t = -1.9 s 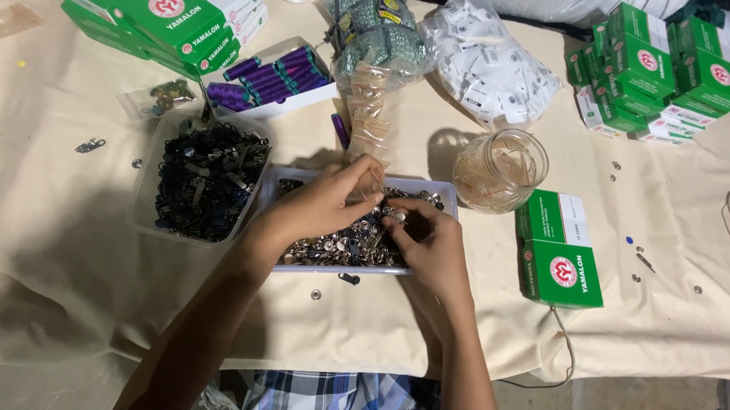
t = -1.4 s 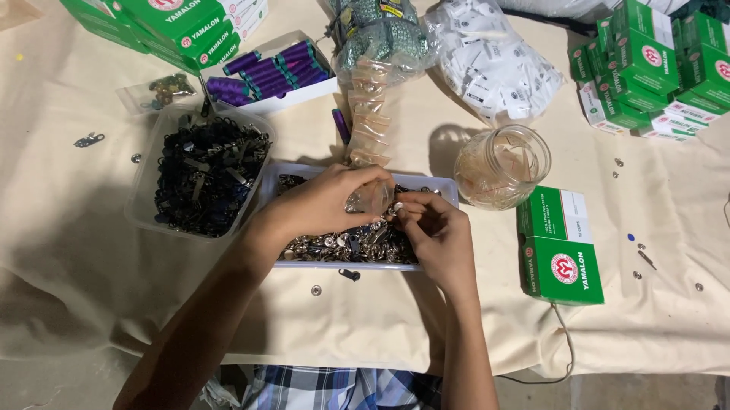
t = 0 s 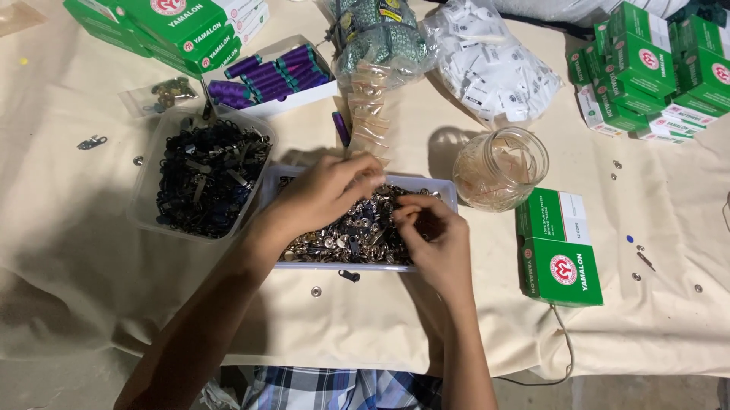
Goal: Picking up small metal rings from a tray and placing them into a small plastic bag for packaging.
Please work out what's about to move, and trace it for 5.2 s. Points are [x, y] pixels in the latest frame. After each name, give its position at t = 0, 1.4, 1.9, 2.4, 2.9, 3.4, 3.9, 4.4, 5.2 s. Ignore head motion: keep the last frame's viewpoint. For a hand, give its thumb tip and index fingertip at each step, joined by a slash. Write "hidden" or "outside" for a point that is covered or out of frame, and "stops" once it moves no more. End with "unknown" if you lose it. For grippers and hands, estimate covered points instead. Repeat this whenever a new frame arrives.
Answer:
small clear plastic bag: [364, 182] [361, 183] [363, 187] [363, 199] [360, 200] [358, 200] [362, 203] [361, 205] [360, 198]
left hand: [379, 180]/[382, 175] [377, 188]/[376, 185] [381, 192]/[385, 178] [370, 205]/[380, 191] [355, 200]/[376, 186] [367, 208]/[375, 202] [360, 208]/[372, 197] [360, 207]/[372, 197] [374, 203]/[387, 195]

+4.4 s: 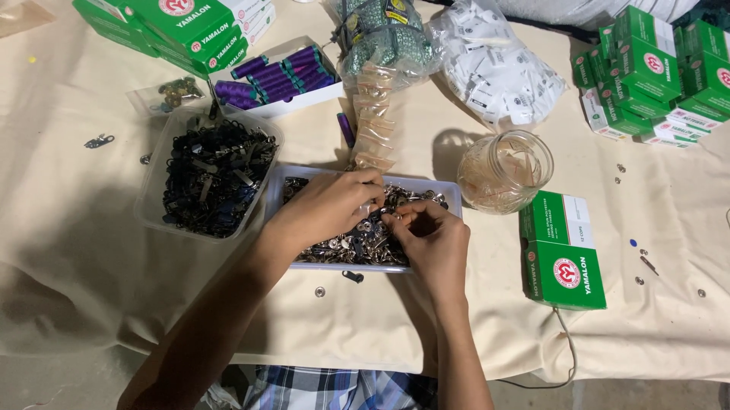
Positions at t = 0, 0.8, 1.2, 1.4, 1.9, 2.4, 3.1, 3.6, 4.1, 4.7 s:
small clear plastic bag: [366, 206] [366, 199] [368, 195] [371, 201] [372, 214] [372, 190] [379, 200] [382, 205] [378, 207] [383, 187]
left hand: [365, 208]/[378, 198] [380, 204]/[392, 197] [390, 212]/[399, 195] [392, 218]/[409, 182] [386, 233]/[426, 181] [386, 198]/[393, 193] [391, 216]/[398, 156] [394, 222]/[409, 181] [394, 214]/[405, 196] [386, 189]/[396, 180]
right hand: [388, 220]/[400, 210] [396, 213]/[399, 198] [397, 219]/[401, 206] [411, 217]/[414, 206] [388, 216]/[387, 212] [412, 213]/[407, 211] [410, 215]/[416, 199] [410, 216]/[418, 201] [396, 214]/[399, 207] [392, 222]/[390, 209]

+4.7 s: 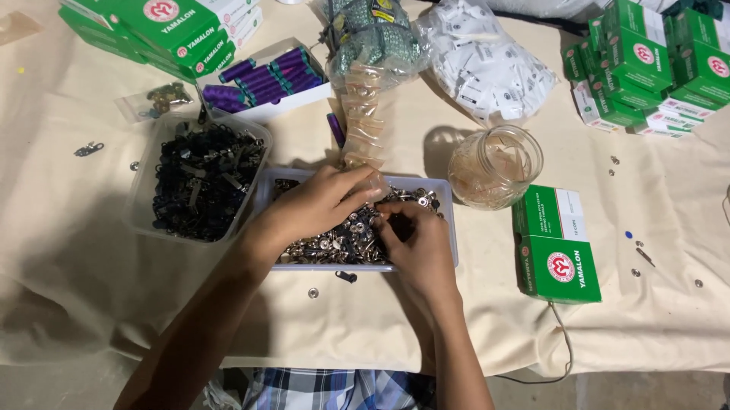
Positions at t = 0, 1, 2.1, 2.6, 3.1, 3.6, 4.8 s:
small clear plastic bag: [370, 188] [369, 189] [368, 190] [359, 170] [360, 173] stops
left hand: [373, 190]/[383, 180] [371, 180]/[386, 171] [372, 183]/[384, 172] [372, 173]/[381, 138] [373, 188]/[378, 143] [371, 177]/[387, 144] [371, 180]/[387, 149]
right hand: [380, 222]/[378, 210] [388, 227]/[386, 203] [379, 222]/[383, 200] [359, 234]/[367, 203] [385, 213]/[378, 207] [370, 222]/[364, 211] [363, 234]/[358, 212]

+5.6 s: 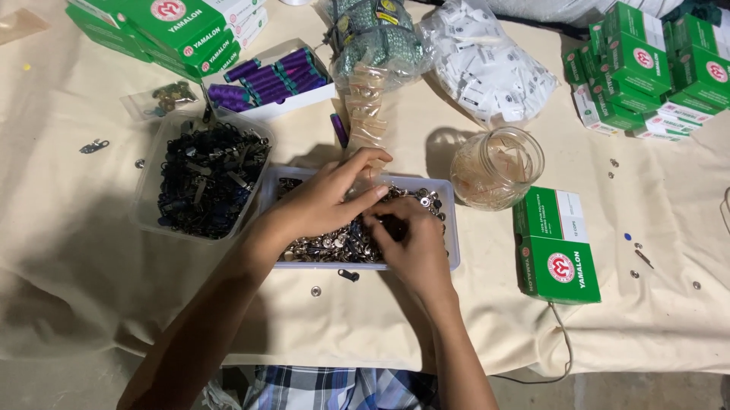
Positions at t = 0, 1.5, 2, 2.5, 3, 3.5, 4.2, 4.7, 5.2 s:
small clear plastic bag: [365, 182] [360, 191] [360, 201] [360, 196] [365, 203] [350, 162] [353, 162] [352, 162] [353, 178]
small silver metal ring: hidden hidden hidden hidden hidden [378, 213] [384, 218] [381, 213] [399, 202]
left hand: [383, 189]/[393, 157] [382, 216]/[388, 177] [377, 222]/[383, 206] [383, 214]/[389, 196] [388, 222]/[389, 200] [373, 168]/[368, 154] [372, 174]/[372, 150] [367, 171]/[366, 144] [364, 161]/[375, 157]
right hand: [369, 223]/[369, 211] [382, 217]/[386, 203] [375, 225]/[386, 214] [402, 209]/[406, 208] [395, 210]/[385, 196] [374, 223]/[376, 205] [376, 220]/[378, 211] [385, 220]/[384, 207] [397, 210]/[403, 188]

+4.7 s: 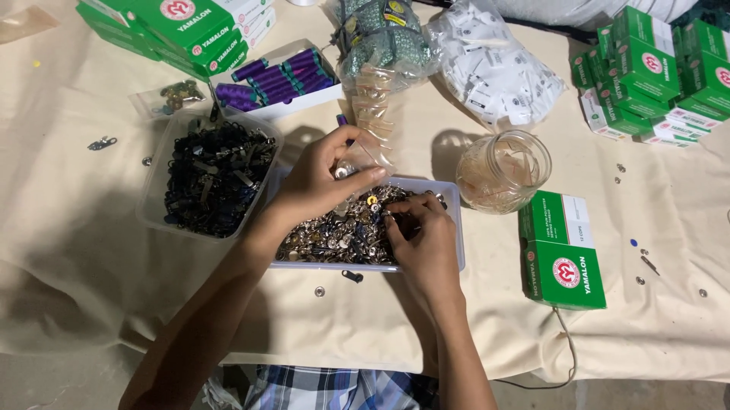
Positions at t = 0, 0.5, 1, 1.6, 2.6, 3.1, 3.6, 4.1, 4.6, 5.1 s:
small clear plastic bag: [359, 161] [360, 178] [372, 178] [366, 185] [331, 143] [315, 132] [314, 135] [319, 139] stops
small silver metal ring: [387, 213] [405, 202] hidden hidden hidden hidden hidden hidden hidden hidden
left hand: [374, 170]/[373, 144] [371, 160]/[382, 156] [393, 190]/[396, 158] [394, 185]/[396, 172] [334, 134]/[323, 92] [293, 116]/[343, 113] [287, 104]/[339, 119] [296, 107]/[340, 101] [300, 111]/[342, 103] [304, 112]/[344, 104]
right hand: [391, 220]/[390, 207] [403, 210]/[410, 188] [393, 214]/[396, 203] [430, 201]/[420, 185] [320, 233]/[317, 213] [339, 217]/[336, 209] [312, 229]/[307, 222] [319, 236]/[316, 225] [319, 227]/[312, 222] [312, 235]/[307, 223]

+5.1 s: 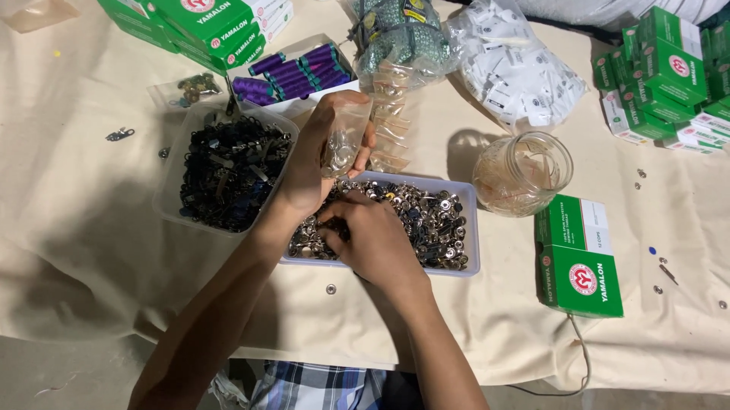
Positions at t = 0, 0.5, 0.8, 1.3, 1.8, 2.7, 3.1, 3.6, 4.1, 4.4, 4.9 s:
small clear plastic bag: [344, 138] [364, 141] [395, 193] [373, 175] [378, 169] [380, 186] [378, 182] [388, 201] [389, 194] [383, 176] [371, 161]
small silver metal ring: hidden [361, 211] [442, 193] hidden hidden hidden hidden hidden hidden hidden hidden
left hand: [327, 108]/[366, 101] [357, 119]/[386, 105] [417, 216]/[424, 172] [403, 167]/[402, 152] [401, 189]/[392, 161] [398, 207]/[404, 187] [394, 205]/[401, 186] [413, 218]/[416, 211] [406, 199]/[406, 208] [405, 189]/[402, 179] [396, 177]/[386, 159]
right hand: [327, 232]/[323, 220] [370, 219]/[364, 210] [447, 199]/[448, 192] [423, 202]/[418, 191] [405, 214]/[411, 207] [402, 216]/[407, 198] [401, 215]/[409, 199] [419, 211]/[427, 205] [422, 207]/[417, 192] [416, 205]/[411, 204] [569, 321]/[561, 330]

